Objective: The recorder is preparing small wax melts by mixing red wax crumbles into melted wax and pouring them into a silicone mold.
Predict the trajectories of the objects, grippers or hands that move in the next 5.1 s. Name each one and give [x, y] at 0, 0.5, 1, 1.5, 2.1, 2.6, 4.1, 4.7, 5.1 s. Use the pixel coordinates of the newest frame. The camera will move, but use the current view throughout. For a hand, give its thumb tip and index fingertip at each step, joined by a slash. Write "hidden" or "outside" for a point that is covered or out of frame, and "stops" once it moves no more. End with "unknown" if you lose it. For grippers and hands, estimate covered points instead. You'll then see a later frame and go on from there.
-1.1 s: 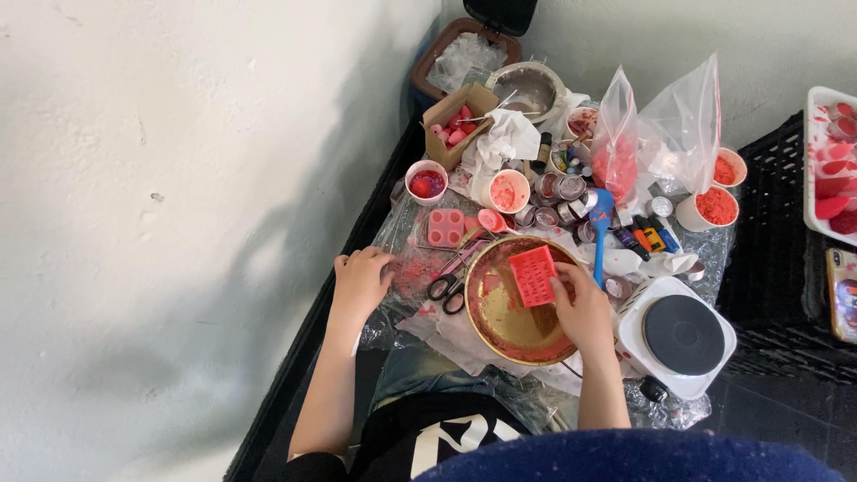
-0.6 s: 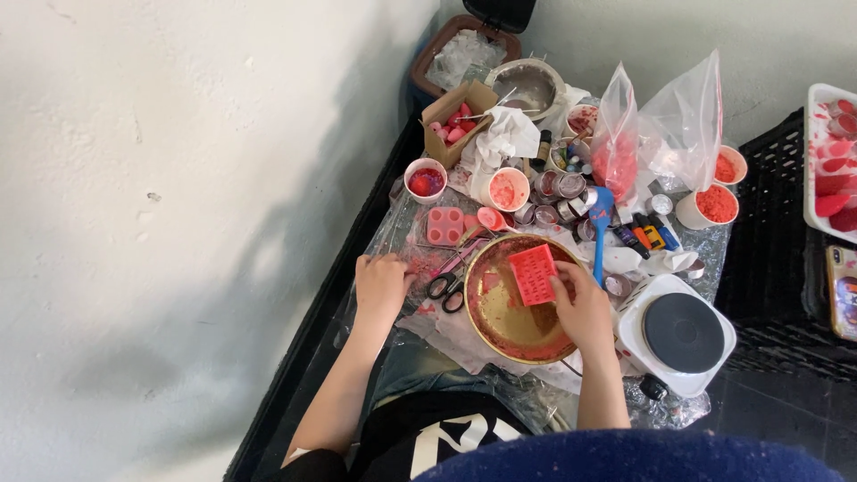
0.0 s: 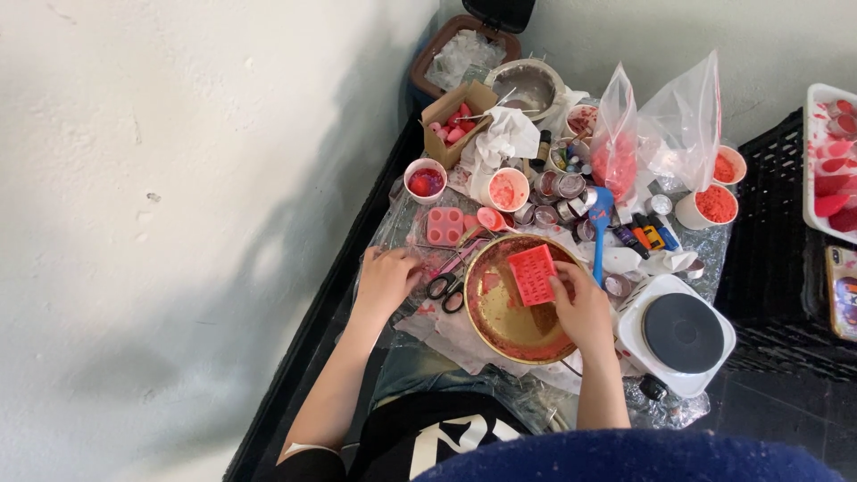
left hand: [418, 274]/[416, 269] [414, 251]/[411, 247] [535, 280]/[531, 261] [509, 252]/[518, 249] [521, 267]/[529, 261] [528, 282]/[536, 266] [514, 264]/[524, 258] [511, 265]/[521, 257] [499, 259]/[507, 247]
right hand: [552, 279]/[555, 264] [553, 278]/[556, 264] [577, 279]/[571, 271] [551, 287]/[553, 273] [545, 278]/[557, 250] [546, 281]/[558, 267] [548, 280]/[551, 266] [544, 286]/[545, 273] [574, 277]/[572, 270]

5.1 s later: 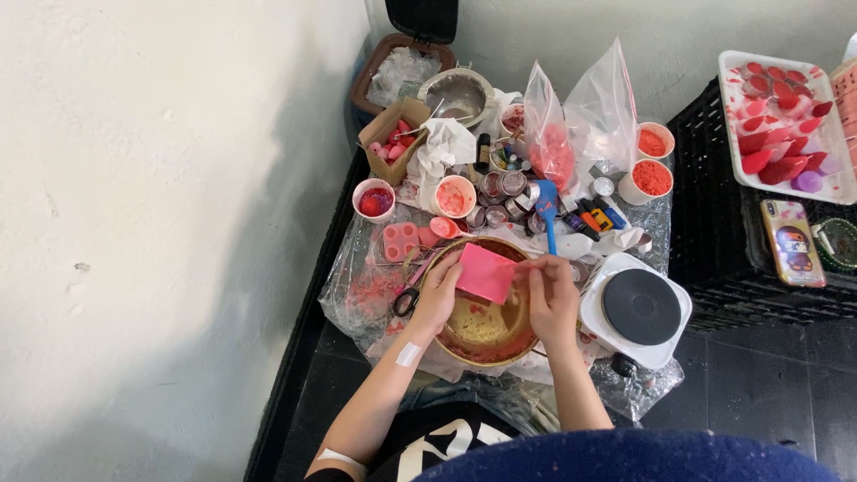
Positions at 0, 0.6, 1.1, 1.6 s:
left hand: [461, 265]/[468, 252] [460, 271]/[471, 256] [484, 281]/[485, 268] [486, 282]/[486, 271]
right hand: [532, 272]/[530, 266] [514, 276]/[517, 261] [504, 280]/[508, 273] [501, 286]/[506, 280]

